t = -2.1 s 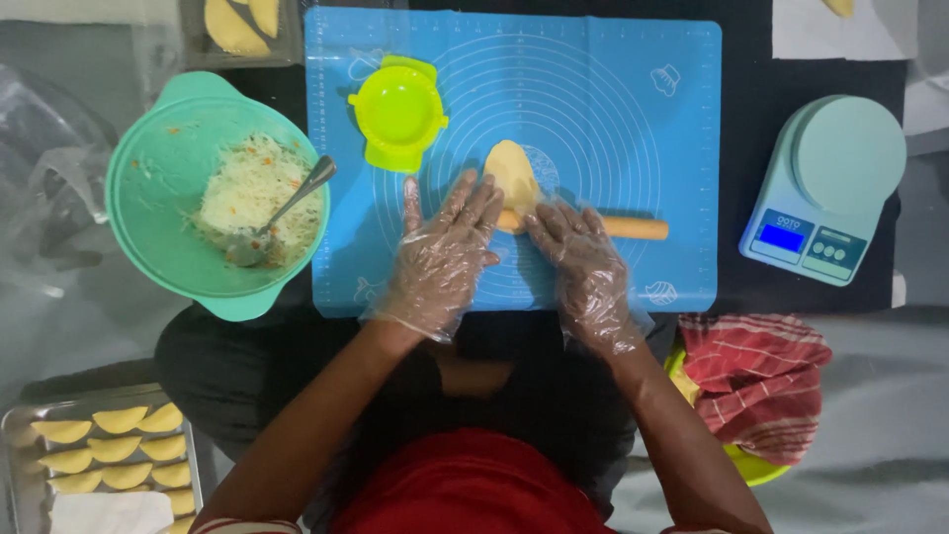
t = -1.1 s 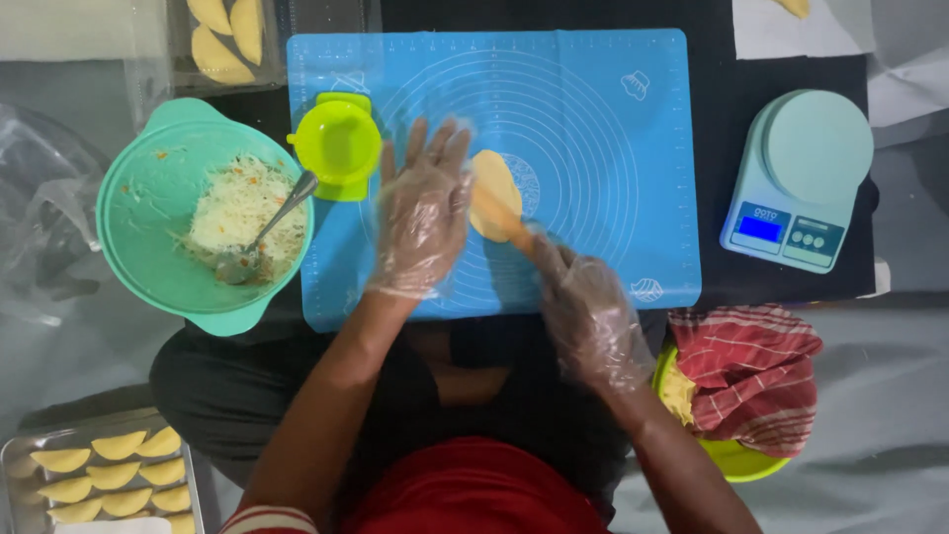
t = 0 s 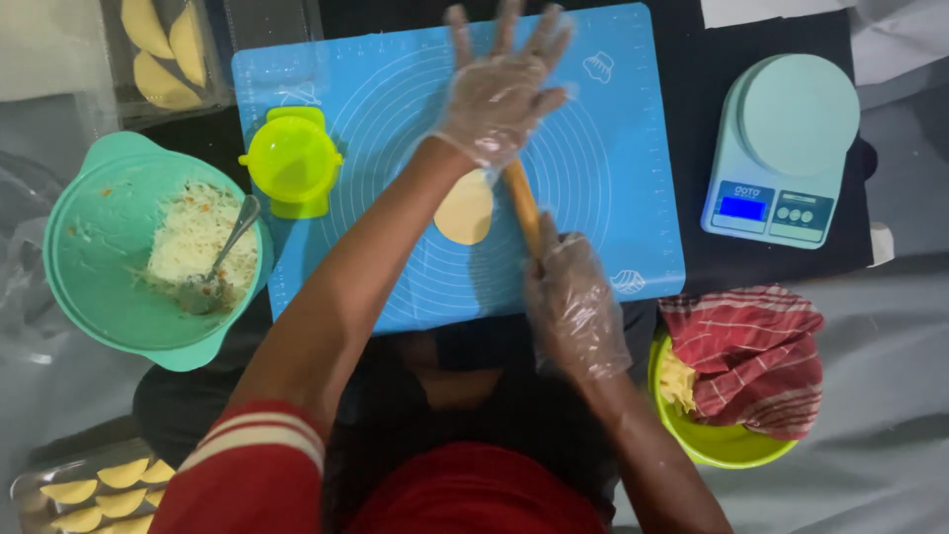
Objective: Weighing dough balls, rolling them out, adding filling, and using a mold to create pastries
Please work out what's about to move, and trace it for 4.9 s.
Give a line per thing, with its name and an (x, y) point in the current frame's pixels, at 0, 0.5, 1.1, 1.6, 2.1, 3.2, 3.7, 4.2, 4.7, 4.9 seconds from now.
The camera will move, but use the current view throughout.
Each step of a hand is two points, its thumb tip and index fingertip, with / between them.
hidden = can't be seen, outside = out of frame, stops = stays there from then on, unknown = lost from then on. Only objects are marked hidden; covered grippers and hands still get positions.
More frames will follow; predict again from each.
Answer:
wooden rolling pin: (525, 205) (490, 220) (516, 197) (458, 228) (426, 232) (479, 229) (472, 262) (487, 220) (492, 171) (496, 160)
left hand: (578, 97)/(571, 16) (527, 117)/(524, 48) (540, 55)/outside (477, 128)/(464, 64) (427, 146)/(412, 81) (431, 202)/(414, 145) (426, 262)/(408, 202) (446, 207)/(414, 160) (434, 119)/(411, 65) (436, 94)/(410, 40)
right hand: (529, 260)/(546, 208) (511, 246)/(512, 207) (524, 245)/(537, 196) (475, 248)/(474, 213) (436, 245)/(434, 262) (489, 230)/(466, 217) (495, 266)/(464, 247) (499, 220)/(484, 194) (511, 120)/(478, 64) (490, 100)/(479, 39)

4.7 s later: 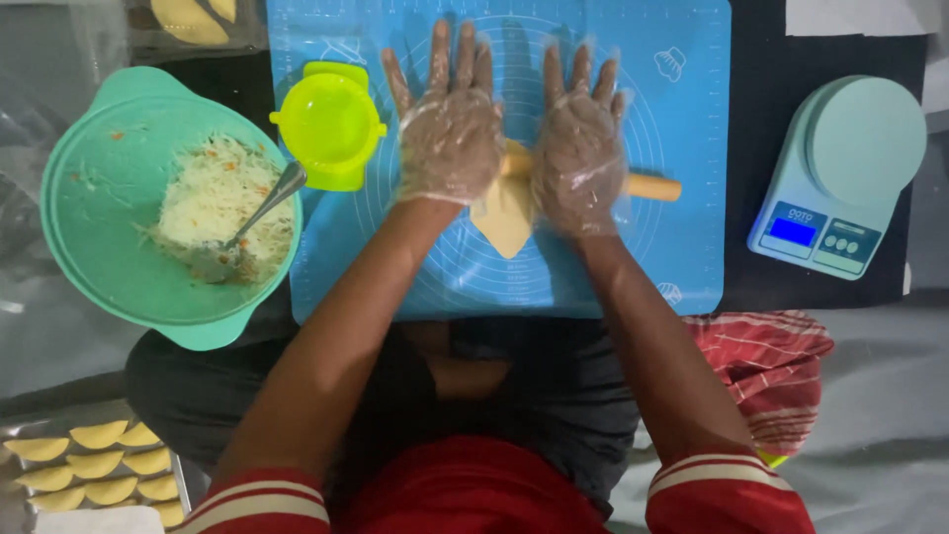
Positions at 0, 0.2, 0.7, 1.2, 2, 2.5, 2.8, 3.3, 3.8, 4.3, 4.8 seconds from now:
wooden rolling pin: (552, 168) (556, 156) (557, 119) (561, 192) (588, 147) (532, 229) (514, 255) (471, 254) (467, 251) (480, 268) (459, 259)
left hand: (501, 105)/(484, 40) (506, 76)/(485, 11) outside (525, 122)/(522, 69) (580, 26)/outside (520, 266)/(513, 249) (542, 340)/(486, 272) (532, 347)/(505, 361) (527, 331)/(519, 335) (518, 351)/(513, 355) (490, 346)/(489, 333)
right hand: (577, 115)/(555, 49) (557, 90)/(560, 21) (605, 35)/outside (566, 199)/(554, 166) (578, 127)/(562, 88) (520, 233)/(527, 186) (505, 206)/(530, 160) (396, 178)/(398, 85) (348, 193)/(385, 81) (475, 151)/(480, 69) (409, 153)/(441, 66)

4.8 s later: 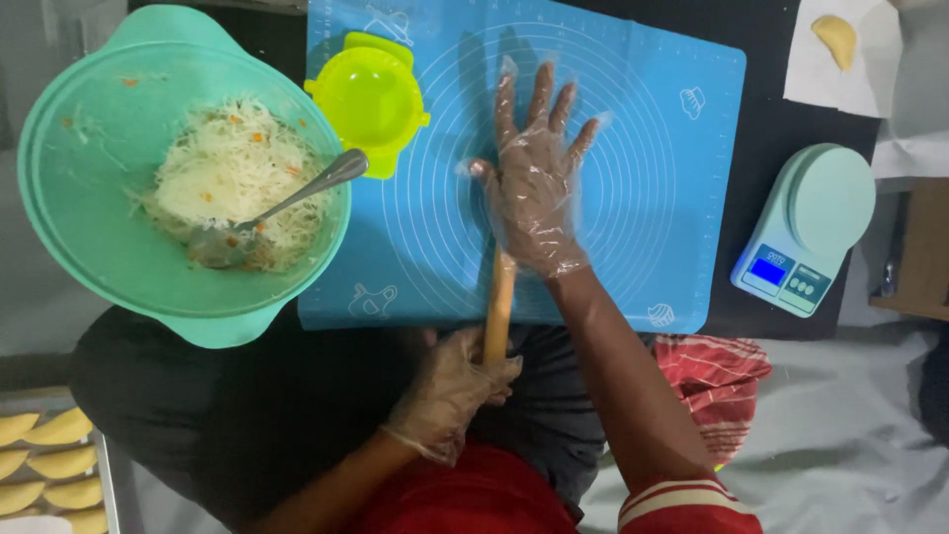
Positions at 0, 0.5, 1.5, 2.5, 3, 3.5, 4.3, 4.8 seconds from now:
wooden rolling pin: (503, 271) (467, 280) (462, 249) (459, 245) (400, 213) (411, 198) stops
left hand: (519, 360)/(513, 346) (474, 364)/(466, 369) (447, 332)/(442, 357) (432, 335)/(416, 337) (418, 349)/(358, 319) (498, 278)/(530, 279) (504, 247)/(497, 247) (515, 243)/(501, 236)
right hand: (456, 154)/(508, 72) (406, 165)/(470, 74) (453, 73)/outside (488, 109)/(539, 16) unknown

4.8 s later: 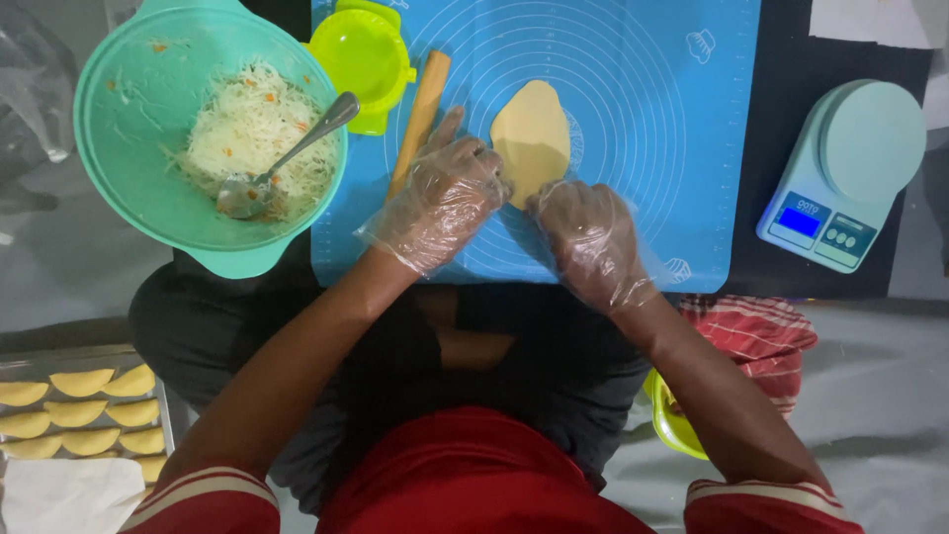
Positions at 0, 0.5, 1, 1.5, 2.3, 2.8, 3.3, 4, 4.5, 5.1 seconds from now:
wooden rolling pin: (412, 150) (412, 150) (412, 150) (412, 150) (412, 150) (424, 166) (551, 143) (555, 85) (555, 70) (542, 119)
flattened piece of dough: (531, 144) (530, 140) (532, 134) (546, 115) (567, 131) stops
left hand: (508, 184)/(492, 176) (508, 180)/(489, 180) (524, 194)/(506, 187) (546, 128)/(522, 144) (530, 104)/(538, 90) (422, 230)/(403, 194) (546, 137)/(524, 139) (577, 20)/outside outside (534, 114)/(539, 49)
right hand: (536, 206)/(551, 213) (534, 205)/(548, 204) (540, 214)/(552, 203) (549, 164)/(564, 137) (620, 104)/(614, 77) (598, 171)/(602, 143) (619, 114)/(617, 88) (623, 40)/outside (626, 26)/outside (569, 131)/(615, 70)

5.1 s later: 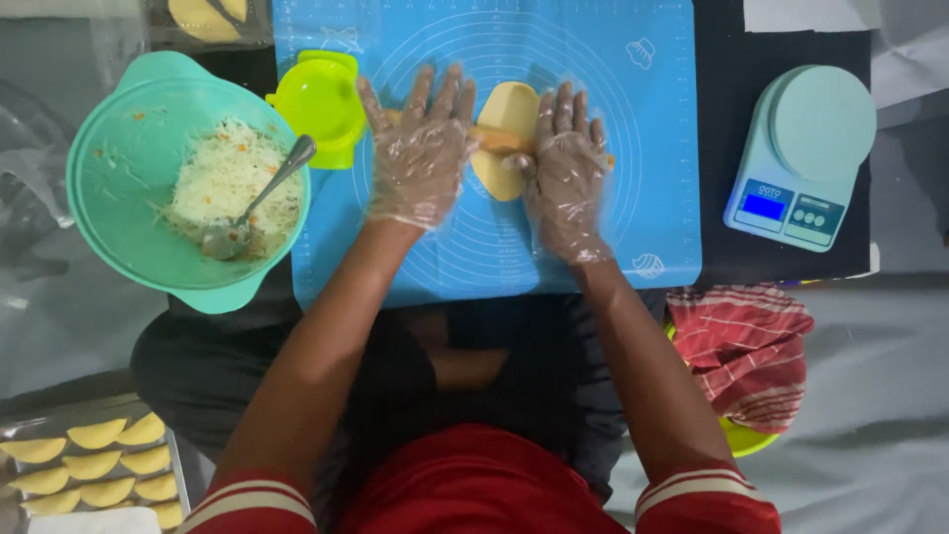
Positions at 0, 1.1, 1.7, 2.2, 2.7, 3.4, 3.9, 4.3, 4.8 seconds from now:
wooden rolling pin: (498, 139) (492, 183) (489, 199) (486, 211) (491, 232) (472, 204) (448, 183) (492, 203) (511, 134)
left hand: (483, 137)/(475, 78) (448, 209)/(460, 161) (444, 214)/(457, 177) (438, 221)/(450, 193) (451, 247)/(442, 247) (447, 235)/(436, 202) (431, 229)/(410, 183) (472, 217)/(465, 197) (499, 131)/(489, 57)
right hand: (516, 148)/(551, 88) (543, 201)/(522, 170) (540, 224)/(516, 195) (540, 241)/(513, 214) (541, 209)/(530, 202) (438, 120)/(441, 51) (374, 100)/outside (521, 109)/(527, 57) (563, 78)/(578, 7)

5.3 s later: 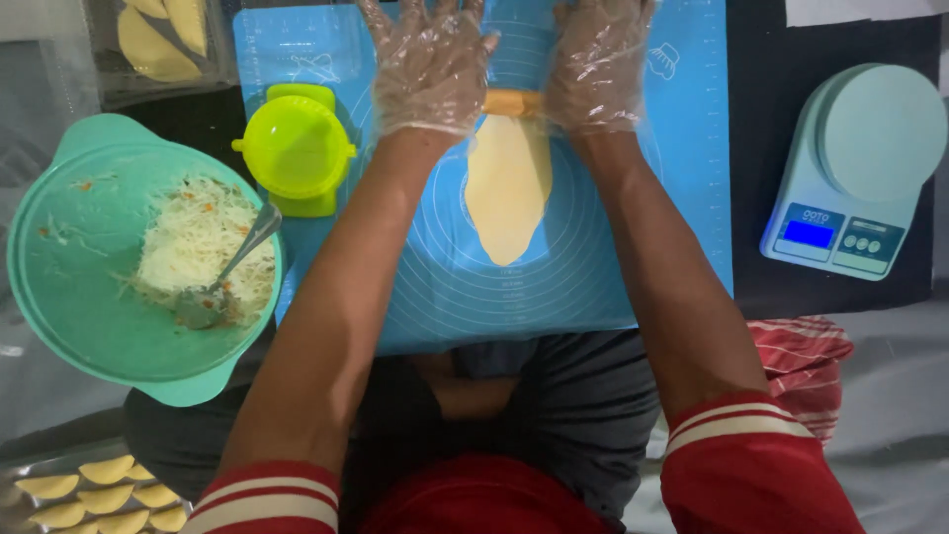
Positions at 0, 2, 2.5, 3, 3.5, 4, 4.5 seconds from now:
wooden rolling pin: (512, 102) (527, 101) (509, 134) (500, 170) (494, 228) (481, 296) (464, 276)
left hand: (494, 39)/outside outside (493, 95)/(478, 41) (480, 166)/(476, 100) (456, 258)/(455, 200) (424, 291)/(428, 277) (429, 327)/(421, 313)
right hand: (573, 2)/(565, 5) (555, 121)/(584, 43) (565, 147)/(555, 123) (549, 180)/(546, 141) (561, 252)/(543, 211) (562, 307)/(531, 275) (484, 228)/(477, 201)

